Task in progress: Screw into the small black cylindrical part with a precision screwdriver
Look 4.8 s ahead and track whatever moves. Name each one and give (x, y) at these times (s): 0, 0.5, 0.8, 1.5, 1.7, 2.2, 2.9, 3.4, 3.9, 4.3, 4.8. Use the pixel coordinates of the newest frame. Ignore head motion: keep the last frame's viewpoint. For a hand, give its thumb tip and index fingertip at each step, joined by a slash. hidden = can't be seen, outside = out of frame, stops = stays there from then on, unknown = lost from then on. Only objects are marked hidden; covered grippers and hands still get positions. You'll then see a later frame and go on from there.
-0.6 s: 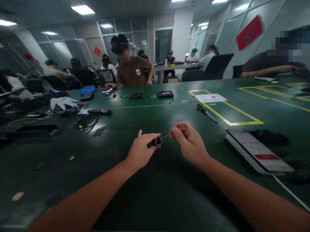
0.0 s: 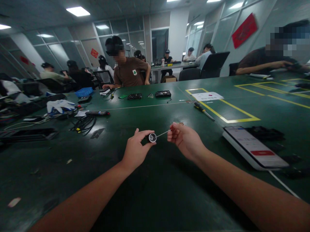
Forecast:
precision screwdriver: (171, 130) (170, 132) (168, 131) (169, 130) (169, 131) (170, 130) (169, 136) (166, 138) (168, 136) (168, 135) (169, 131)
right hand: (172, 122)/(171, 128) (169, 127)/(168, 130) (168, 126)/(167, 129) (169, 125)/(168, 128) (167, 128)/(166, 130) (170, 124)/(170, 129) (164, 135)/(162, 136) (163, 141)/(159, 140) (164, 135)/(162, 136) (165, 136)/(162, 136) (166, 129)/(164, 131)

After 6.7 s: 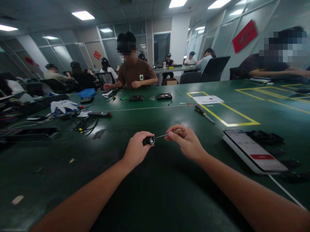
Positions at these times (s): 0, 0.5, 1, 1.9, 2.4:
precision screwdriver: (171, 134) (170, 135) (169, 138) (173, 131) (176, 129)
left hand: (151, 144)/(154, 137) (150, 145)/(154, 138) (152, 146)/(156, 140) (152, 150)/(156, 139) (166, 151)/(165, 143)
right hand: (168, 133)/(167, 134) (165, 136)/(165, 136) (164, 139)/(163, 140) (170, 130)/(169, 132) (173, 128)/(172, 130)

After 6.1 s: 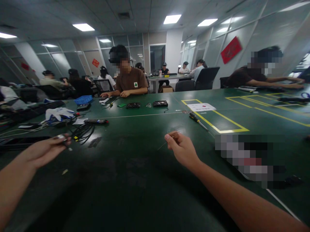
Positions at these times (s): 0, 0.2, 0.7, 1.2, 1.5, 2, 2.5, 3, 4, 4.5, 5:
precision screwdriver: (169, 140) (172, 143) (172, 142) (168, 146) (167, 148) (166, 148) (168, 147) (168, 146) (170, 140) stops
small black cylindrical part: (63, 140) (117, 131) (153, 147) (151, 146) (152, 147) (152, 147) (151, 146) (152, 148) stops
left hand: (75, 139)/(79, 133) (121, 134)/(119, 127) (156, 150)/(155, 140) (155, 150)/(154, 141) (156, 150)/(155, 142) (155, 150)/(156, 142) (154, 150)/(154, 141) (155, 152)/(155, 142) (153, 152)/(156, 147) (157, 156)/(155, 148) (158, 156)/(156, 146)
right hand: (166, 136)/(167, 143) (165, 136)/(171, 146) (169, 139)/(169, 142) (162, 145)/(162, 147) (162, 147)/(160, 148) (161, 148)/(159, 149) (164, 147)/(163, 149) (164, 146)/(163, 148) (168, 133)/(168, 140) (164, 135)/(166, 139) (166, 135)/(167, 140)

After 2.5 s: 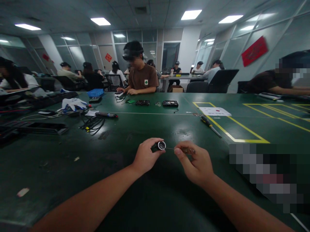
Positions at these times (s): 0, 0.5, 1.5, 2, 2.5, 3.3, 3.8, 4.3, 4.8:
precision screwdriver: (181, 150) (180, 149) (182, 142) (180, 142) (182, 142) (180, 143) (178, 145) (180, 145) (178, 146)
left hand: (163, 150)/(164, 141) (164, 152)/(165, 143) (162, 152)/(166, 147) (165, 156)/(164, 148) (166, 156)/(165, 146) (164, 153)/(164, 147) stops
right hand: (176, 149)/(175, 151) (177, 147)/(175, 149) (182, 135)/(180, 142) (177, 137)/(178, 141) (180, 137)/(179, 142) (177, 139)/(177, 145) (175, 144)/(174, 149) (178, 142)/(177, 147) (175, 143)/(174, 149)

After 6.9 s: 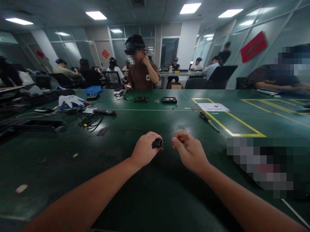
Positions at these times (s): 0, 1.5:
precision screwdriver: (177, 139) (183, 136)
left hand: (161, 148)/(162, 141) (170, 153)/(168, 148)
right hand: (174, 138)/(173, 142) (181, 133)/(180, 138)

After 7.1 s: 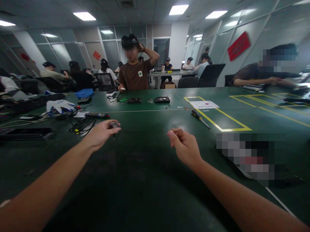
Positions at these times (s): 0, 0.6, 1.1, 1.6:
precision screwdriver: (173, 133) (173, 139) (171, 140) (170, 140)
small black cylindrical part: (115, 126) (152, 143) stops
left hand: (120, 128)/(118, 123) (155, 147)/(156, 138) stops
right hand: (169, 132)/(168, 138) (170, 136)/(169, 139) (167, 138)/(167, 141) (166, 139)/(166, 142)

